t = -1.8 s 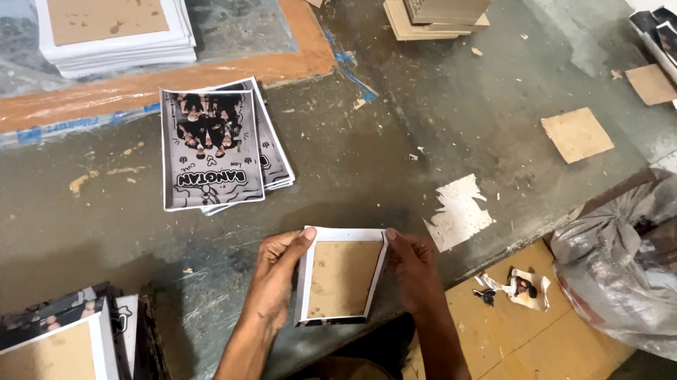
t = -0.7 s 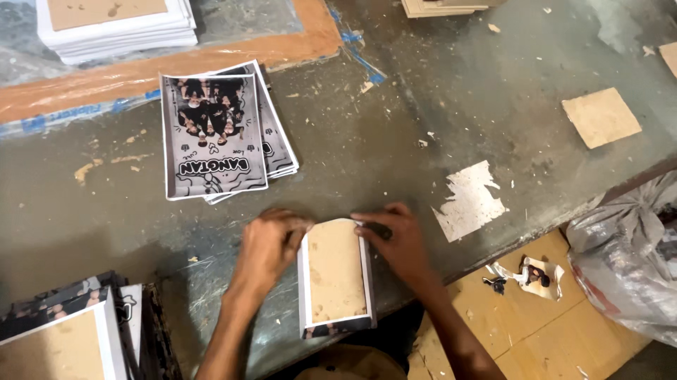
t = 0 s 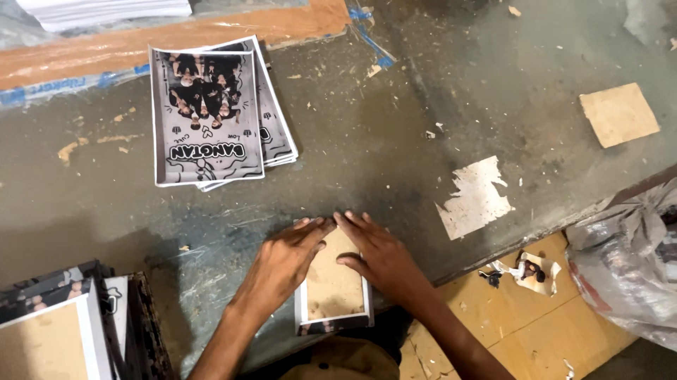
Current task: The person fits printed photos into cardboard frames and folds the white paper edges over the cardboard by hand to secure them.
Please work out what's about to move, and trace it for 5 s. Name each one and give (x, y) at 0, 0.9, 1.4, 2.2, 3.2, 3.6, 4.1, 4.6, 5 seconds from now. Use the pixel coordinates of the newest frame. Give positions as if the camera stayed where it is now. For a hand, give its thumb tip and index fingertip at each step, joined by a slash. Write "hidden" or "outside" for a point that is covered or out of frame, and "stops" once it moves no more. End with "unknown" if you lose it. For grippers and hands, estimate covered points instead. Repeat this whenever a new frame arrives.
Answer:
cardboard with Bangtan photo print: (334, 277) (329, 281) (330, 281) (324, 285) (46, 334) stops
cardboard with Bangtan photo print: (206, 116) (206, 116) (206, 116) (206, 116) (202, 111) (270, 214) (325, 271) (331, 235) (316, 230)
left hand: (317, 248)/(327, 220) (361, 184)/(346, 157) (389, 191)/(381, 175) (346, 247)/(321, 250) (216, 338)/(179, 294) (202, 232)/(135, 163) (305, 258)/(320, 234) (308, 221)/(319, 200) (286, 236)/(277, 198)
right hand: (338, 262)/(341, 217) (322, 283)/(371, 218) (358, 269)/(366, 266) (348, 299)/(408, 236) (167, 168)/(154, 125) (333, 184)/(329, 179) (369, 252)/(363, 231) (355, 209)/(344, 196) (325, 241)/(348, 189)

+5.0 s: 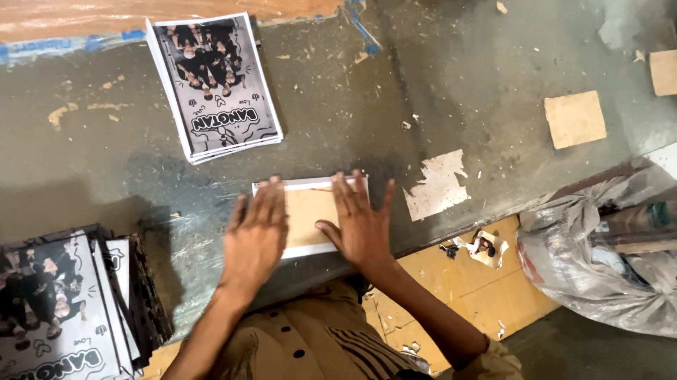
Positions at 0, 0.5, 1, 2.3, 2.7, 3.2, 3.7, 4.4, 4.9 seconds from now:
cardboard with Bangtan photo print: (311, 215) (321, 224) (352, 236) (352, 221) (359, 212) (341, 234) (346, 247) (352, 240) (357, 236)
left hand: (283, 219)/(276, 184) (314, 197)/(298, 171) (317, 230)/(324, 200) (265, 227)/(248, 198) (358, 219)/(367, 178) (353, 199)/(343, 206) (331, 198)/(337, 211) (328, 195)/(328, 215) (331, 196)/(341, 208)
right hand: (318, 225)/(343, 178) (309, 249)/(370, 184) (371, 240)/(371, 235) (360, 242)/(406, 198) (354, 242)/(400, 196) (357, 244)/(432, 205) (378, 233)/(378, 220) (377, 236)/(376, 232) (377, 239)/(378, 227)

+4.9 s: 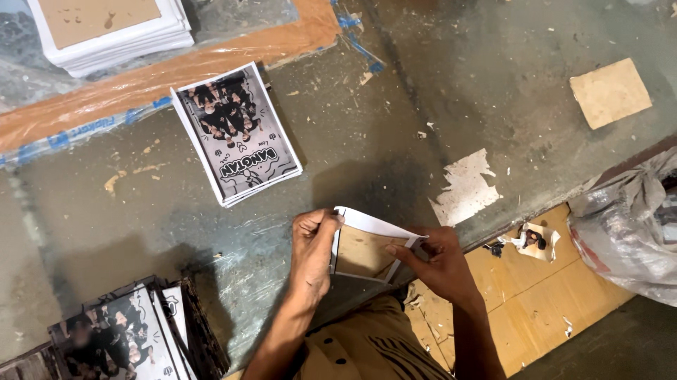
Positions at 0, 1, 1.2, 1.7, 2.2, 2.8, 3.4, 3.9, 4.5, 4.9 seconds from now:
cardboard with Bangtan photo print: (370, 248) (367, 246) (364, 252) (374, 245) (374, 251) (362, 249) (348, 249) (345, 252) (346, 251) (347, 257)
left hand: (339, 214)/(349, 224) (342, 219)/(344, 225) (340, 213)/(345, 225) (318, 209)/(321, 193) (329, 207)/(328, 209) (329, 204)/(339, 205) (321, 199)/(325, 209) (318, 187)/(346, 195) (339, 208)/(343, 193) (323, 210)/(328, 203)
right hand: (391, 249)/(391, 237) (390, 250)/(390, 236) (387, 252)/(384, 241) (396, 243)/(394, 233) (401, 235)/(399, 226) (393, 221)/(385, 219) (380, 202)/(372, 207) (375, 205)/(366, 208) (375, 205)/(366, 205) (371, 215)/(372, 205)

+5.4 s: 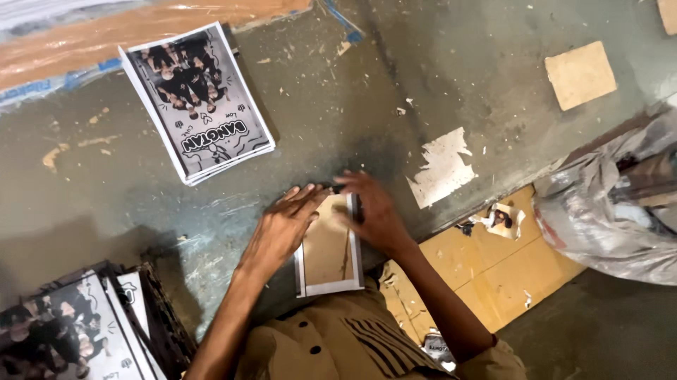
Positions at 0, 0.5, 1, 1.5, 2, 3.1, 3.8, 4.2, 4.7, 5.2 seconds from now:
cardboard with Bangtan photo print: (327, 242) (328, 244) (321, 234) (325, 238) (327, 237) (313, 208) (323, 224) (322, 242) (320, 237) (315, 244)
left hand: (316, 220)/(325, 191) (313, 193)/(318, 187) (355, 164)/(348, 120) (379, 153)/(369, 139) (353, 175)/(325, 172) (266, 222)/(266, 188) (279, 198)/(297, 202) (287, 207)/(289, 197) (280, 212)/(289, 196) (275, 206)/(285, 196)
right hand: (335, 220)/(343, 189) (328, 233)/(330, 194) (326, 228)/(344, 188) (328, 233)/(392, 184) (330, 249)/(384, 191) (367, 197)/(365, 182) (377, 183)/(362, 185) (364, 199)/(362, 195) (349, 201)/(357, 171) (332, 200)/(340, 185)

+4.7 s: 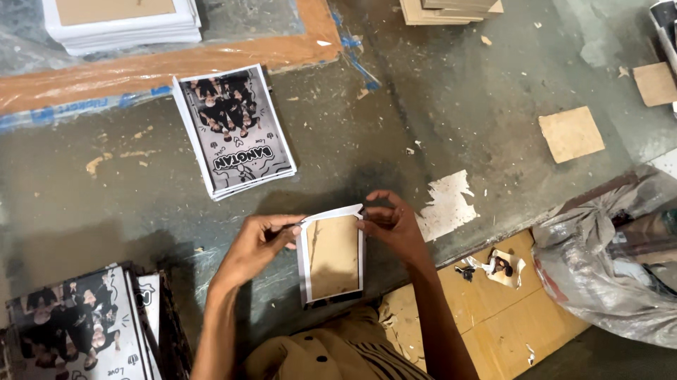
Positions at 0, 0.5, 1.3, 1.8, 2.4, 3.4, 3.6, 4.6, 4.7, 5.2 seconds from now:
cardboard with Bangtan photo print: (332, 256) (326, 264) (330, 272) (324, 278) (322, 276) (323, 279) (332, 280) (62, 377) (75, 354) (75, 354)
left hand: (298, 230)/(307, 217) (293, 226)/(303, 216) (314, 248)/(314, 220) (289, 272)/(315, 233) (333, 181)/(320, 142) (338, 221)/(318, 229) (347, 240)/(323, 249) outside/(73, 358) (168, 372)/(93, 343) (187, 199)/(176, 190)
right hand: (360, 224)/(368, 199) (344, 224)/(352, 211) (328, 252)/(324, 223) (321, 275)/(326, 230) (317, 269)/(331, 229) (319, 320)/(347, 247) (326, 316)/(353, 250) (203, 212)/(201, 184) (199, 201)/(198, 177) (199, 191)/(194, 176)

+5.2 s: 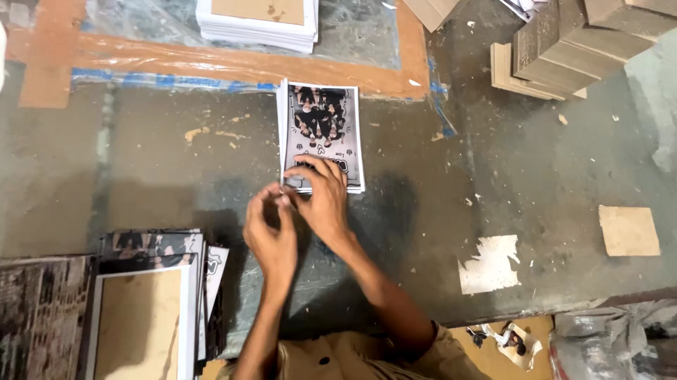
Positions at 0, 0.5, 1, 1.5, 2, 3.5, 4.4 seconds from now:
cardboard with Bangtan photo print: (323, 136) (323, 136) (323, 136) (323, 136) (323, 136) (322, 144) (420, 257)
left hand: (284, 197)/(276, 186) (274, 185)/(274, 186) (274, 184)/(275, 184) (270, 183)/(266, 177) (362, 195)/(362, 182) (362, 185)/(358, 177) (433, 215)/(441, 222)
right hand: (287, 191)/(288, 176) (286, 198)/(288, 175) (289, 194)/(294, 186) (341, 179)/(355, 164) (371, 190)/(372, 187) (366, 201)/(368, 191) (453, 286)/(455, 265)

